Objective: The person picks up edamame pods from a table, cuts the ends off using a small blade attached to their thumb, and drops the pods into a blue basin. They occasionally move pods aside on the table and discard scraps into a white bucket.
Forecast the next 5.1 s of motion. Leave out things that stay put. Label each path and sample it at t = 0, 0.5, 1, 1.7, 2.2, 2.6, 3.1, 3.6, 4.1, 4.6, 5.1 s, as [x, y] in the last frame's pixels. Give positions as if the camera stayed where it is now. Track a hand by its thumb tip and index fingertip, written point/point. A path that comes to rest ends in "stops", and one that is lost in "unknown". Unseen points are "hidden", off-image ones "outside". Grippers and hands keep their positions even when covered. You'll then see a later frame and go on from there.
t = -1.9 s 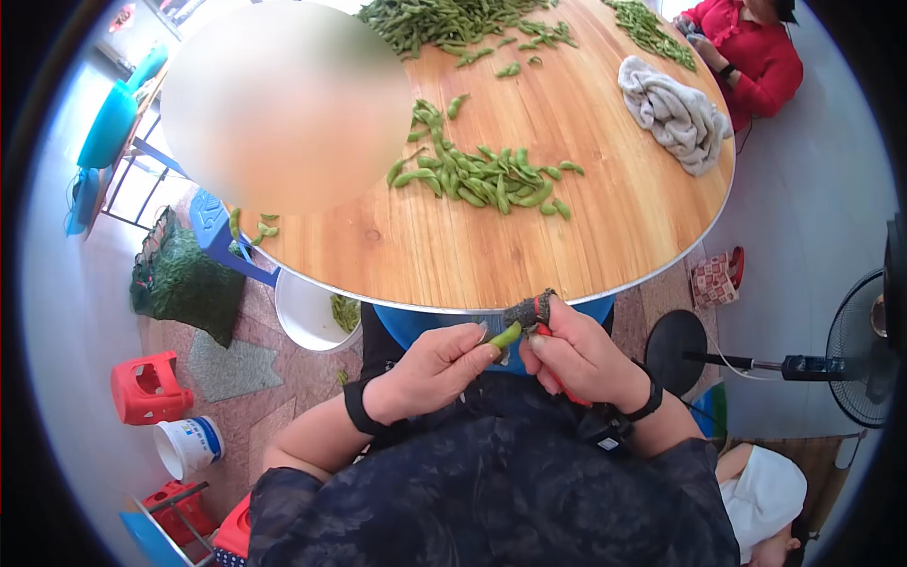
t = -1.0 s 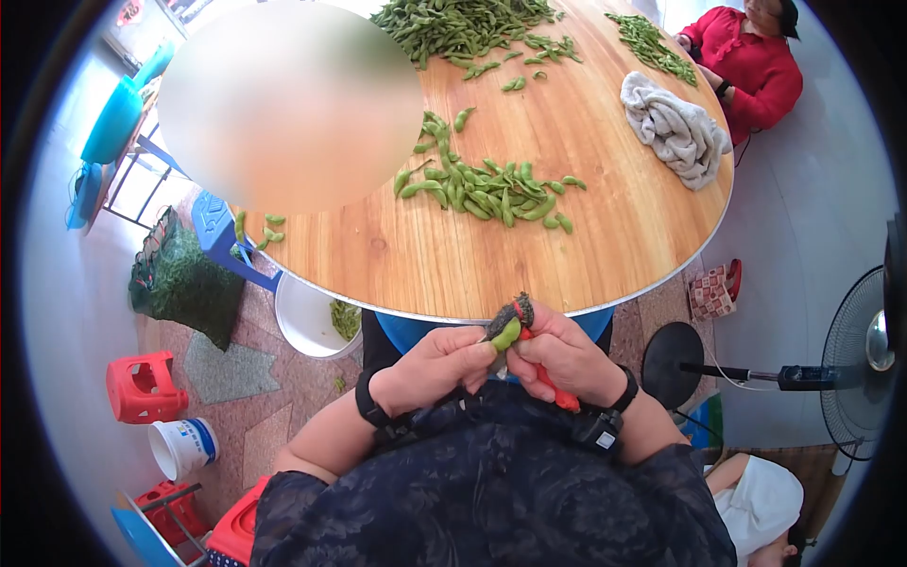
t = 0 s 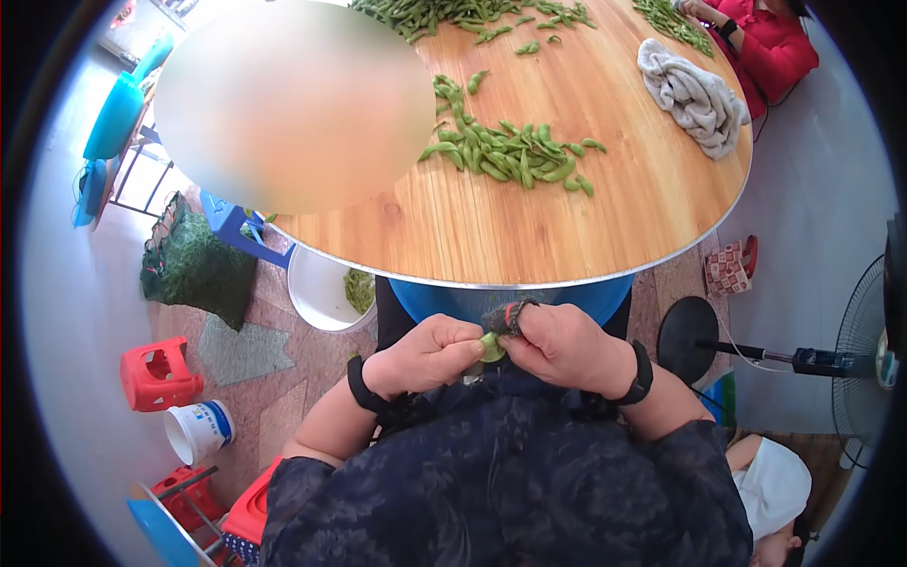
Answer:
small red-handled blade tool: [513, 320] [511, 317] [527, 309] [602, 201] [531, 319] [527, 293] [522, 303] [520, 308] hidden hidden hidden
green edamame pod: [490, 347] [493, 338] [464, 332] hidden hidden hidden hidden hidden hidden hidden hidden
green edamame pod: [572, 184] [572, 184] [572, 184] [572, 184] [511, 336] [499, 296] [502, 307] [506, 322] [397, 291] hidden hidden
green edamame pod: [585, 186] [585, 186] [585, 186] [585, 186] [585, 186] [585, 186] [585, 186] [585, 186] [585, 186] [558, 225] [531, 263]
left hand: [484, 342]/[463, 367] [487, 340]/[472, 358] [444, 339]/[432, 350] [388, 304]/[396, 308] [504, 301]/[503, 340] [494, 308]/[502, 315] [497, 320]/[484, 327] [496, 306]/[495, 329] [397, 300]/[396, 316] [401, 294]/[414, 311] [497, 308]/[507, 325]
right hand: [509, 334]/[519, 325] [511, 339]/[522, 326] [533, 325]/[543, 320] [594, 207]/[597, 180] [521, 325]/[516, 313] [520, 301]/[520, 294] [517, 317]/[523, 303] [521, 321]/[524, 307] [545, 287]/[555, 263] [538, 236]/[539, 207] [520, 330]/[508, 311]

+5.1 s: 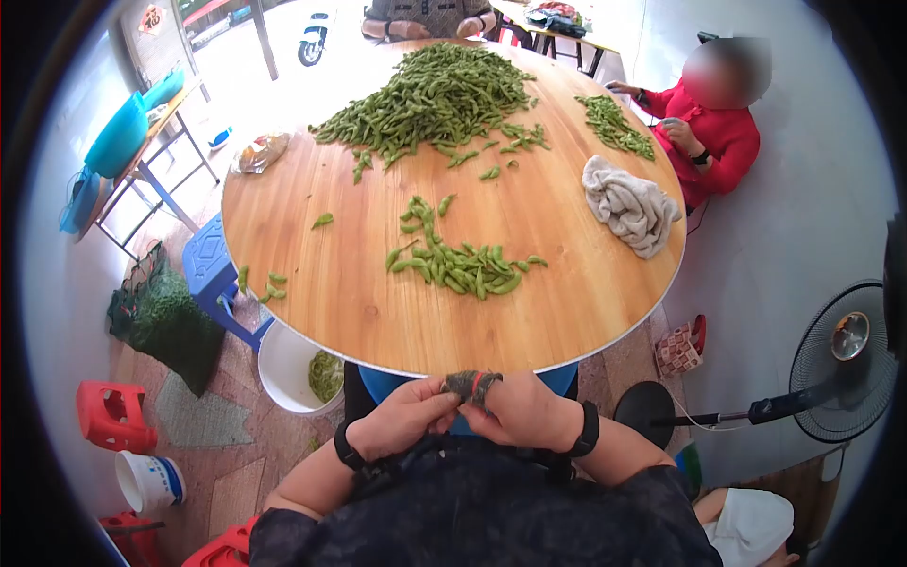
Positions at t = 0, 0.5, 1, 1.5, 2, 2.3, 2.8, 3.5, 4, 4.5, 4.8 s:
small red-handled blade tool: hidden [488, 389] [483, 399] [476, 393] [481, 388] [491, 393] [490, 388] [474, 393] [489, 399] [529, 324] [514, 331]
green edamame pod: [480, 358] [463, 386] [463, 402] [465, 398] [469, 409] [470, 410] [466, 405] [464, 416] [462, 413] [385, 392] hidden
left hand: [456, 393]/[463, 406] [457, 398]/[445, 402] [454, 413]/[437, 410] [460, 406]/[448, 407] [458, 399]/[463, 407] [458, 405]/[466, 413] [461, 413]/[462, 413] [456, 419]/[448, 418] [449, 411]/[439, 411] [383, 389]/[377, 397] [292, 368]/[283, 367]
right hand: [474, 409]/[465, 393] [485, 395]/[488, 388] [481, 407]/[487, 394] [474, 399]/[469, 388] [479, 407]/[483, 395] [477, 404]/[483, 400] [471, 398]/[480, 399] [473, 410]/[489, 399] [470, 414]/[478, 405] [515, 326]/[526, 317] [507, 291]/[512, 276]

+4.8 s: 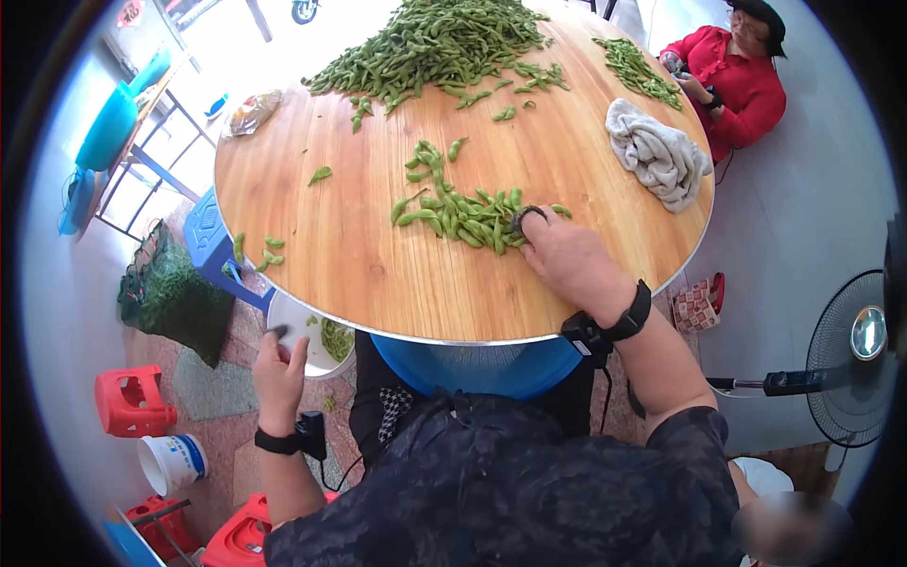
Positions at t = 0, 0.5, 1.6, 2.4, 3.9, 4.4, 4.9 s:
small red-handled blade tool: [538, 293] [506, 309] [526, 381] [518, 385] [507, 374] [549, 365] [554, 321]
green edamame pod: [519, 238] hidden [492, 359] [481, 364] [484, 376] [515, 362] [451, 384]
left hand: [295, 339]/[287, 338] [445, 341]/[470, 372] [488, 378]/[469, 380] [475, 371]/[469, 381] [466, 379]/[471, 379] [489, 384]/[496, 362] [432, 387]/[446, 372]
right hand: [528, 245]/[534, 228] [510, 314]/[509, 298] [507, 365]/[504, 363] [497, 357]/[493, 365] [497, 389]/[509, 374] [533, 367]/[551, 360] [479, 386]/[490, 368]

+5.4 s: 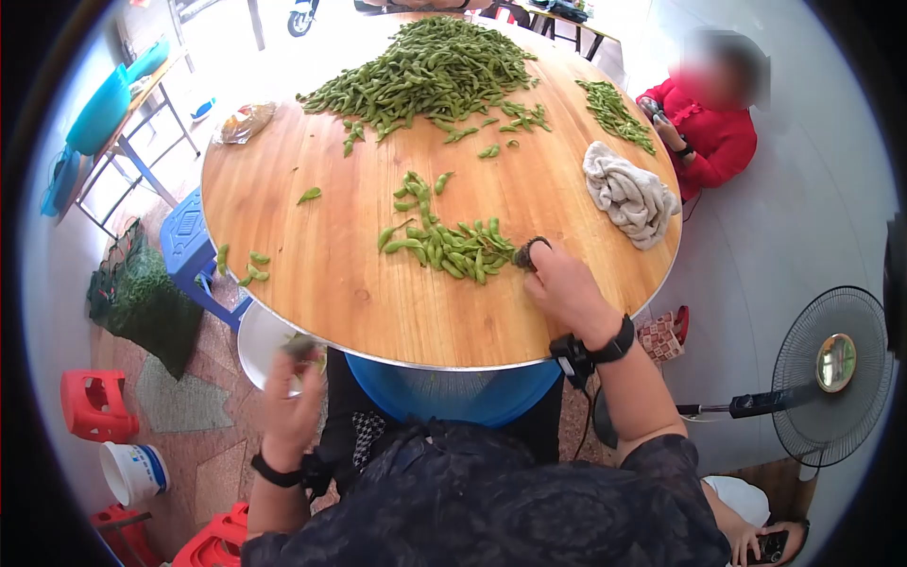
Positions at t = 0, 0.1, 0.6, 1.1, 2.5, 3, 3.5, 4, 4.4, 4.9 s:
small red-handled blade tool: [536, 309] [536, 301] [503, 361] [483, 373] [478, 379] [482, 390] [494, 406] [486, 392] [535, 315] [506, 297]
green edamame pod: [511, 287] [505, 297] [457, 352] [466, 375] [460, 381] [472, 412] [461, 374] [453, 386] [312, 351] hidden
left hand: [316, 370]/[310, 345] [383, 375]/[385, 353] [451, 362]/[450, 371] [455, 387]/[441, 385] [454, 385]/[450, 393] [462, 411]/[467, 416] [458, 394]/[437, 384] [448, 393]/[448, 404] [316, 366]/[307, 370] [371, 360]/[384, 374]
right hand: [534, 266]/[531, 254] [511, 292]/[513, 280] [490, 347]/[477, 337] [478, 381]/[478, 367] [471, 384]/[462, 370] [484, 414]/[484, 401] [470, 372]/[466, 379] [463, 392]/[465, 382] [523, 317]/[527, 304] [500, 312]/[496, 284]

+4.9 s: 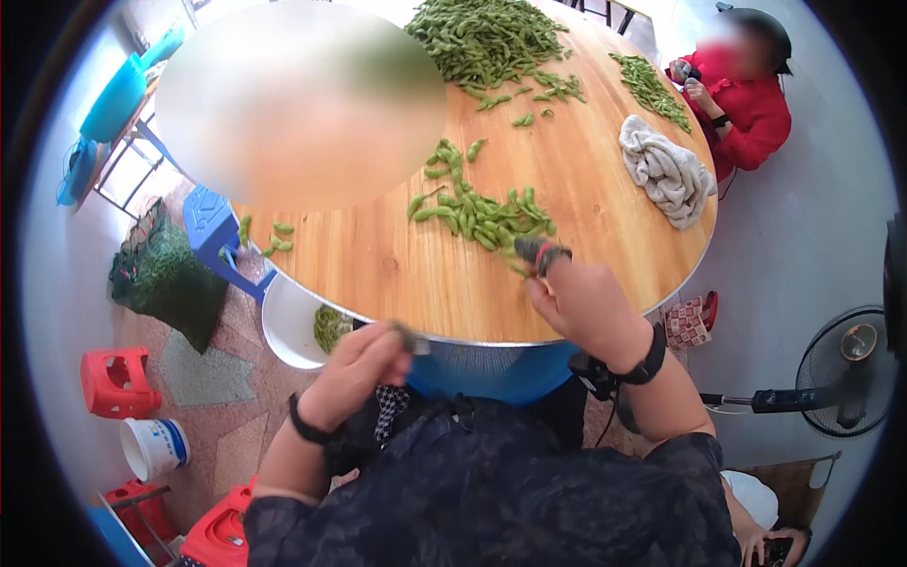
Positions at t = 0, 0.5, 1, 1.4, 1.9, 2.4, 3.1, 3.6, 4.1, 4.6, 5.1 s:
small red-handled blade tool: [543, 269] [557, 325] [539, 364] [539, 372] [529, 388] [522, 398] [502, 366] [536, 367] [535, 385] [523, 373] [528, 390]
pair of green edamame pods: [513, 261] [485, 316] [490, 337] [492, 348] [484, 357] [479, 347] [474, 374] [493, 376] [497, 361] stops
left hand: [397, 333]/[411, 348] [489, 334]/[498, 346] [493, 358]/[489, 357] [494, 369]/[493, 362] [483, 366]/[480, 388] [478, 363]/[476, 372] [458, 384]/[454, 392] [478, 386]/[485, 371] [487, 375]/[473, 377] [480, 378]/[464, 376] [488, 374]/[485, 371]
right hand: [536, 285]/[532, 256] [548, 326]/[539, 316] [527, 353]/[521, 355] [525, 363]/[521, 366] [512, 367]/[496, 367] [502, 359]/[496, 365] [499, 378]/[510, 367] [505, 370]/[507, 364] [521, 367]/[512, 366] [516, 369]/[512, 369] [508, 359]/[498, 361]

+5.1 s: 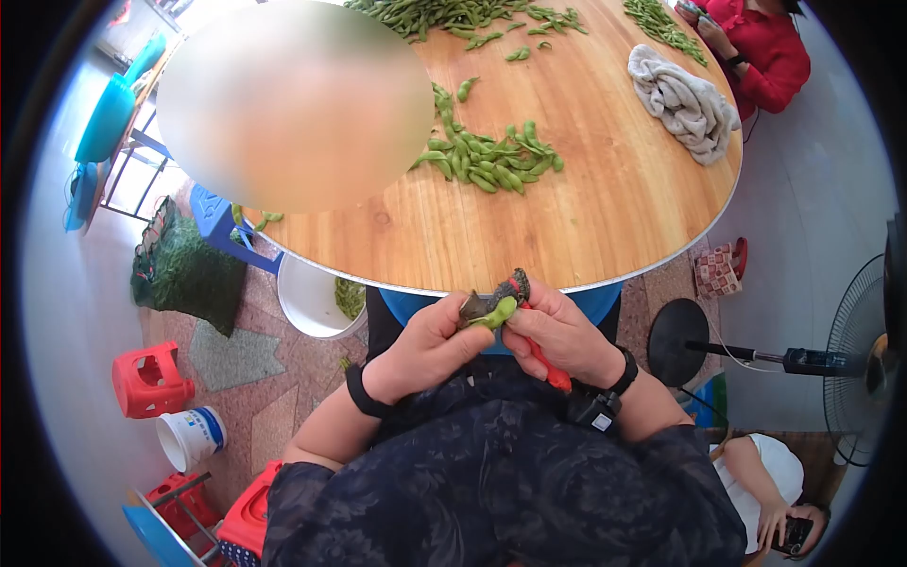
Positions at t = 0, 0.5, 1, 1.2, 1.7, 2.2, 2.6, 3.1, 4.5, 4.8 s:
small red-handled blade tool: [536, 349] [536, 323] [509, 324] [506, 324] hidden hidden hidden [541, 283] [535, 342] [543, 346]
pair of green edamame pods: [497, 313] [492, 311] [483, 334] [488, 347] [440, 330] hidden hidden hidden hidden hidden
green edamame pod: hidden hidden hidden hidden hidden hidden [509, 200] [486, 267] [500, 325] [500, 315]
green edamame pod: hidden hidden hidden hidden hidden hidden [499, 218] [478, 236] stops
green edamame pod: hidden hidden hidden hidden hidden hidden [487, 202] [503, 232] stops
left hand: [489, 332]/[489, 328] [475, 328]/[469, 341] [475, 337]/[454, 353] [484, 357]/[466, 361] [419, 346]/[409, 348] [295, 296]/[269, 269] [430, 309]/[432, 284] [490, 280]/[505, 243] [494, 351]/[474, 351] [501, 336]/[473, 331]
right hand: [512, 314]/[500, 317] [509, 322]/[510, 310] [501, 343]/[522, 330] [497, 347]/[517, 337] [526, 337]/[525, 322] [518, 182]/[516, 170] [533, 211]/[537, 193] [521, 290]/[525, 266] [521, 326]/[501, 322] [515, 310]/[506, 316]

